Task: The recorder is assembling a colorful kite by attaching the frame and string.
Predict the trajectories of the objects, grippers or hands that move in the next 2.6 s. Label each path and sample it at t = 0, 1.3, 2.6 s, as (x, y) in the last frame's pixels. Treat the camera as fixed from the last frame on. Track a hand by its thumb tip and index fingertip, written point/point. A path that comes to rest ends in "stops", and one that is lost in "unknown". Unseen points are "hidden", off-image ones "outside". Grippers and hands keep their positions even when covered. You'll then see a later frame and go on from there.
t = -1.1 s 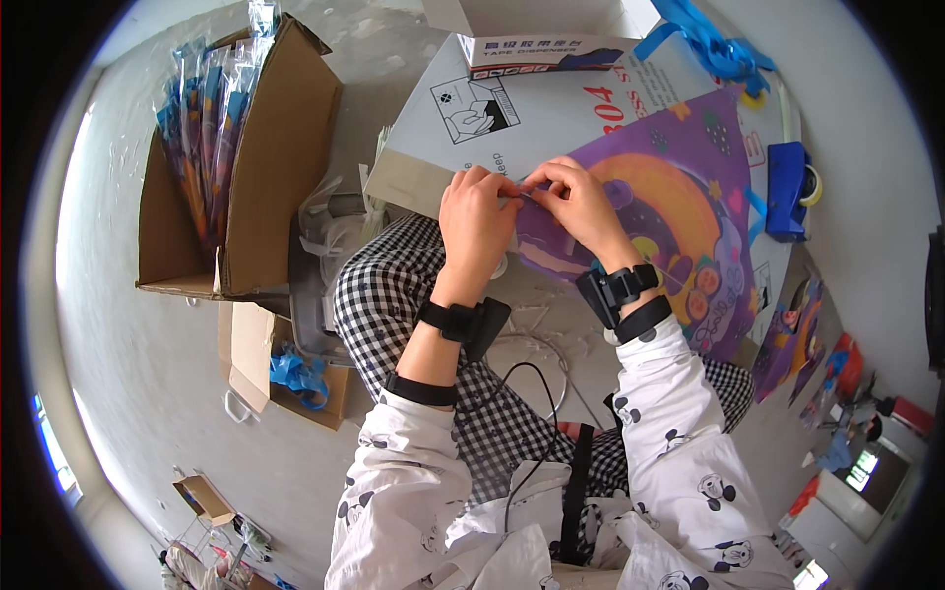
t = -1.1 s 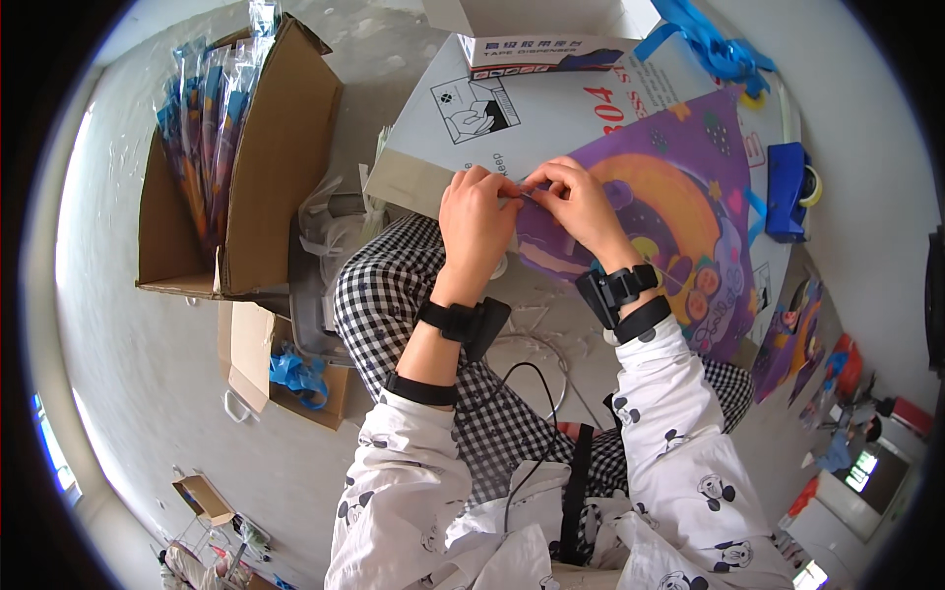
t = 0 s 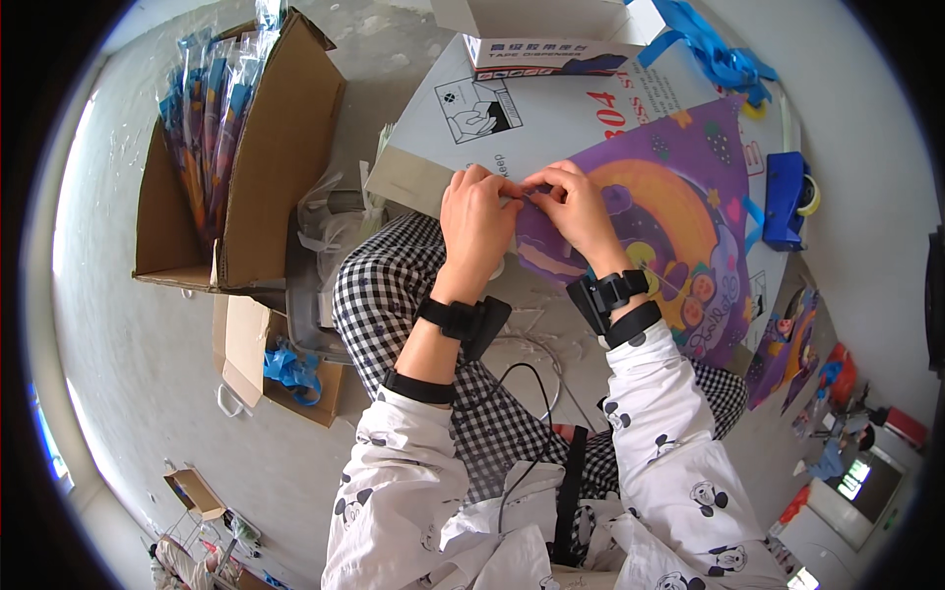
left hand: (515, 205)/(512, 193) (506, 188)/(491, 174) (534, 230)/(522, 244)
right hand: (534, 197)/(525, 185) (579, 218)/(598, 189) (596, 236)/(598, 218)

